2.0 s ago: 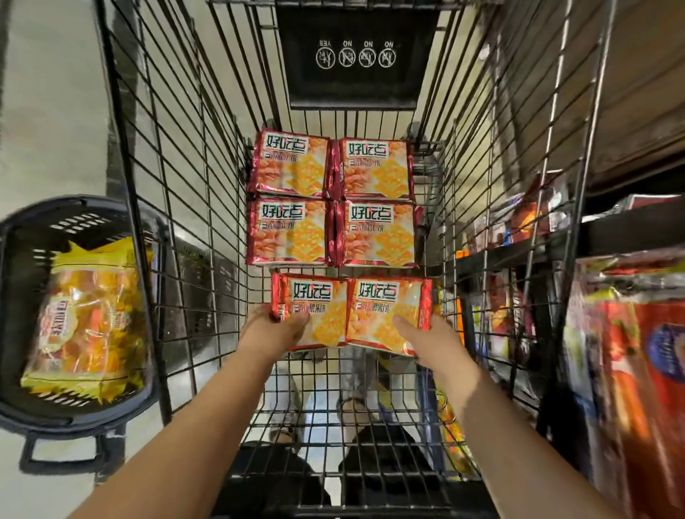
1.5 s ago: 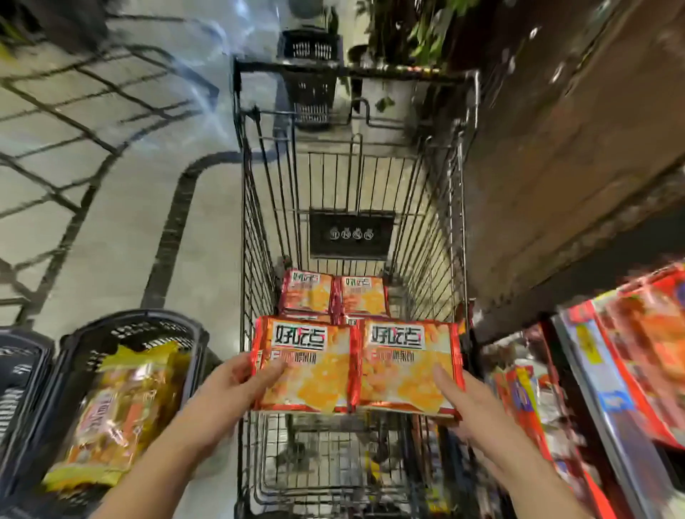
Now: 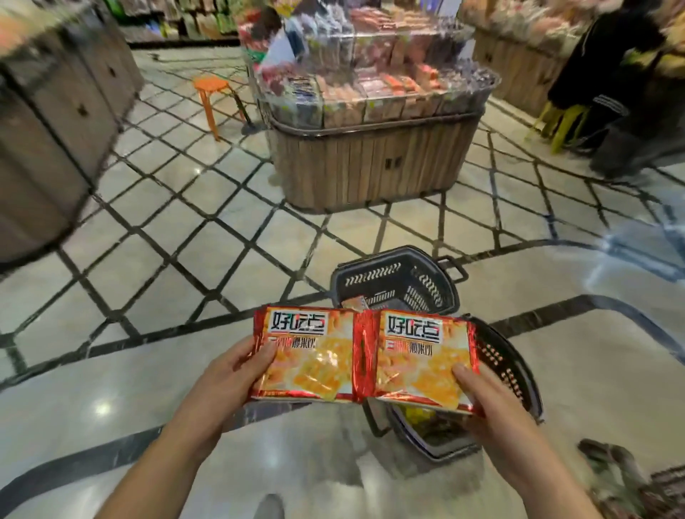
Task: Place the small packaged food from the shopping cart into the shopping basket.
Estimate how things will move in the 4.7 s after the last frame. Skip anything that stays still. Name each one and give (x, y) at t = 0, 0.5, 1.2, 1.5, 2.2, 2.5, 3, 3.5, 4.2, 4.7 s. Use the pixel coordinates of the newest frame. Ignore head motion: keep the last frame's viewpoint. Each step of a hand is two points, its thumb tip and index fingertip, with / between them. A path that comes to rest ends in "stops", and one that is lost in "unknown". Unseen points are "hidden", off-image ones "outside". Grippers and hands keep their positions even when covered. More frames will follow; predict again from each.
bright red cashew biscuit pack: (308, 354) (207, 260) (330, 163) (363, 172) (372, 249) (367, 283) (362, 297) (359, 299) (364, 287) (364, 287)
bright red cashew biscuit pack: (424, 361) (313, 279) (384, 212) (396, 218) (383, 282) (376, 308) (370, 327) stops
left hand: (276, 344)/(285, 341) (193, 256)/(208, 255) (321, 164)/(328, 168) (358, 174)/(364, 177) (372, 249)/(373, 249) (364, 283)/(368, 282) (359, 294)/(361, 293) (354, 301)/(356, 290) (387, 267)/(405, 262) (425, 228)/(465, 228)
right hand: (452, 365)/(442, 352) (331, 280)/(330, 280) (395, 214)/(395, 218) (404, 222)/(411, 223) (387, 286)/(392, 289) (379, 314)/(383, 315) (373, 333)/(373, 337) (368, 328)/(376, 335) (387, 282)/(404, 287) (424, 237)/(457, 254)

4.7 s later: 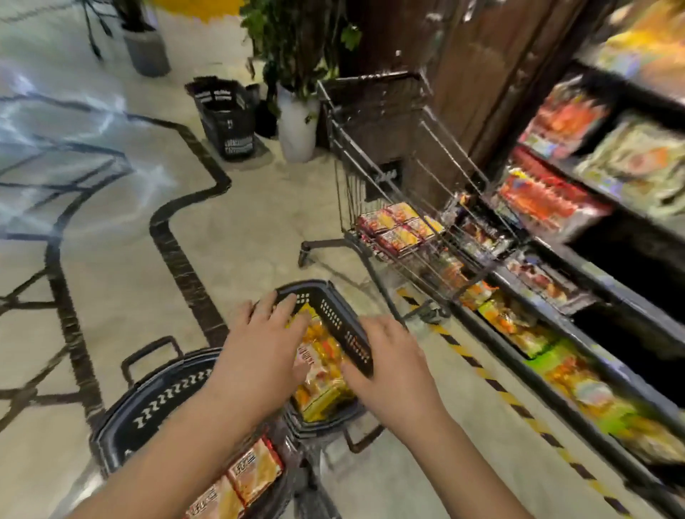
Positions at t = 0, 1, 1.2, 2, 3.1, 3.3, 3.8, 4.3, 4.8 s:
dark red biscuit pack: (398, 241) (398, 241) (398, 241) (398, 241) (398, 241) (398, 241) (398, 240) (407, 235) (436, 189)
dark red biscuit pack: (425, 227) (425, 227) (425, 227) (425, 227) (425, 227) (425, 227) (424, 228) (429, 228) (462, 188)
left hand: (316, 356)/(316, 298) outside/(680, 314) (671, 321)/(658, 282) (518, 204)/(499, 187) (435, 211)/(417, 217) (414, 224)/(397, 235) (401, 238)/(391, 245) (410, 230)/(400, 241) (432, 183)/(428, 189)
right hand: (340, 354)/(360, 309) outside outside (538, 198)/(528, 184) (457, 206)/(446, 202) (448, 217)/(438, 214) (430, 220)/(433, 220) (434, 216)/(433, 224) (475, 166)/(466, 184)

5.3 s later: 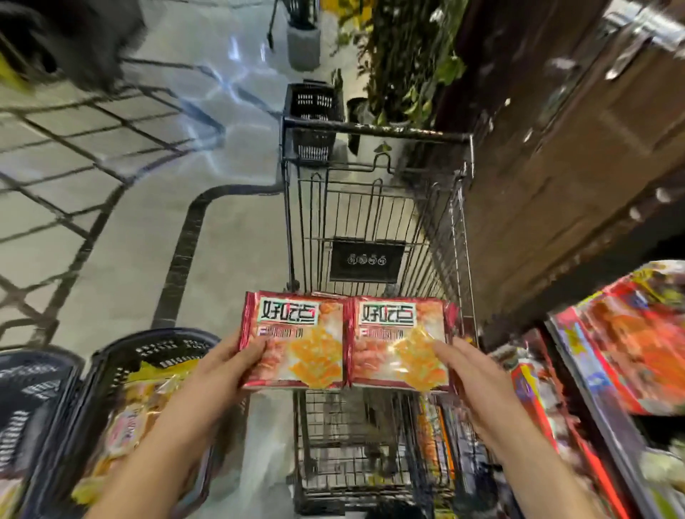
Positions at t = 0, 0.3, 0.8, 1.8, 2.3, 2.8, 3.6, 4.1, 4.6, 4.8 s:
dark red biscuit pack: (295, 341) (195, 416) outside hidden outside outside outside (7, 438) (22, 447) (19, 445)
dark red biscuit pack: (400, 344) (325, 364) outside outside outside outside outside (55, 433) (71, 442) (66, 441)
left hand: (265, 344)/(274, 333) (149, 434)/(166, 412) outside unknown
right hand: (434, 339)/(428, 330) (362, 350)/(354, 336) outside outside outside outside outside (60, 431)/(71, 428) (77, 445)/(90, 440) (68, 448)/(93, 428)

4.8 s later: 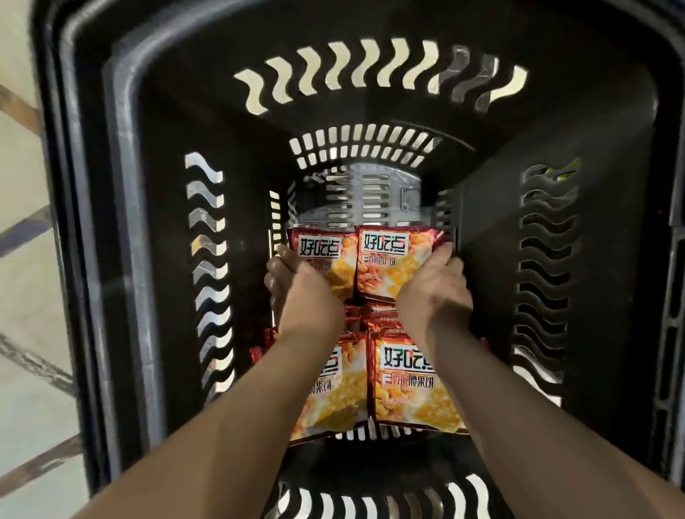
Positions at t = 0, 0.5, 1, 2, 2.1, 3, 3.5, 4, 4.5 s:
left hand: (318, 285)/(285, 255) (334, 284)/(289, 264) (342, 283)/(323, 252) unknown
right hand: (420, 280)/(452, 246) (414, 275)/(423, 257) (405, 287)/(418, 257) unknown

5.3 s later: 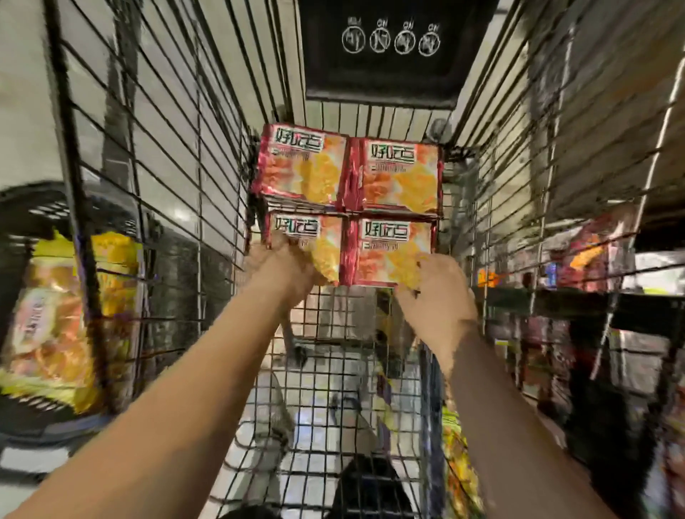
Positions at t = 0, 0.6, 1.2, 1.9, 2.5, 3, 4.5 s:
dark red biscuit pack: (392, 251) (395, 260) (439, 274) hidden hidden hidden outside
left hand: (314, 261)/(282, 239) (298, 249)/(283, 253) (299, 243)/(284, 242) unknown
right hand: (398, 284)/(410, 261) (412, 256)/(420, 268) (501, 266)/(520, 269) unknown

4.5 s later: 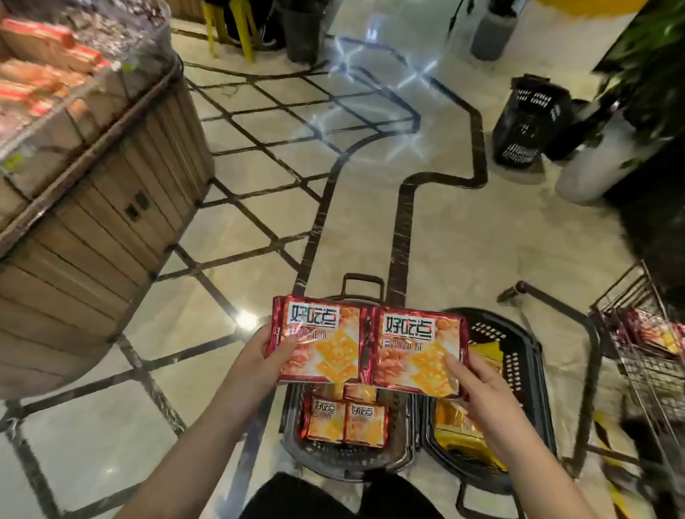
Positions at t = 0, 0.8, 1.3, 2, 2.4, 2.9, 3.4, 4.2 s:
dark red biscuit pack: (319, 341) (340, 355) (333, 370) (331, 374) (330, 375) (340, 376) (340, 376) hidden
dark red biscuit pack: (418, 352) (373, 362) (363, 375) (362, 380) (363, 381) (364, 382) (364, 382) hidden
left hand: (299, 335)/(300, 321) (336, 355)/(332, 347) (327, 371)/(323, 365) (328, 381)/(315, 365) (328, 385)/(320, 372) (363, 345)/(364, 321) (524, 342)/(551, 298) outside
right hand: (446, 358)/(442, 348) (382, 361)/(389, 356) (373, 376)/(376, 378) (372, 386)/(378, 379) (371, 385)/(375, 383) (373, 356)/(382, 338) (525, 362)/(565, 331) outside

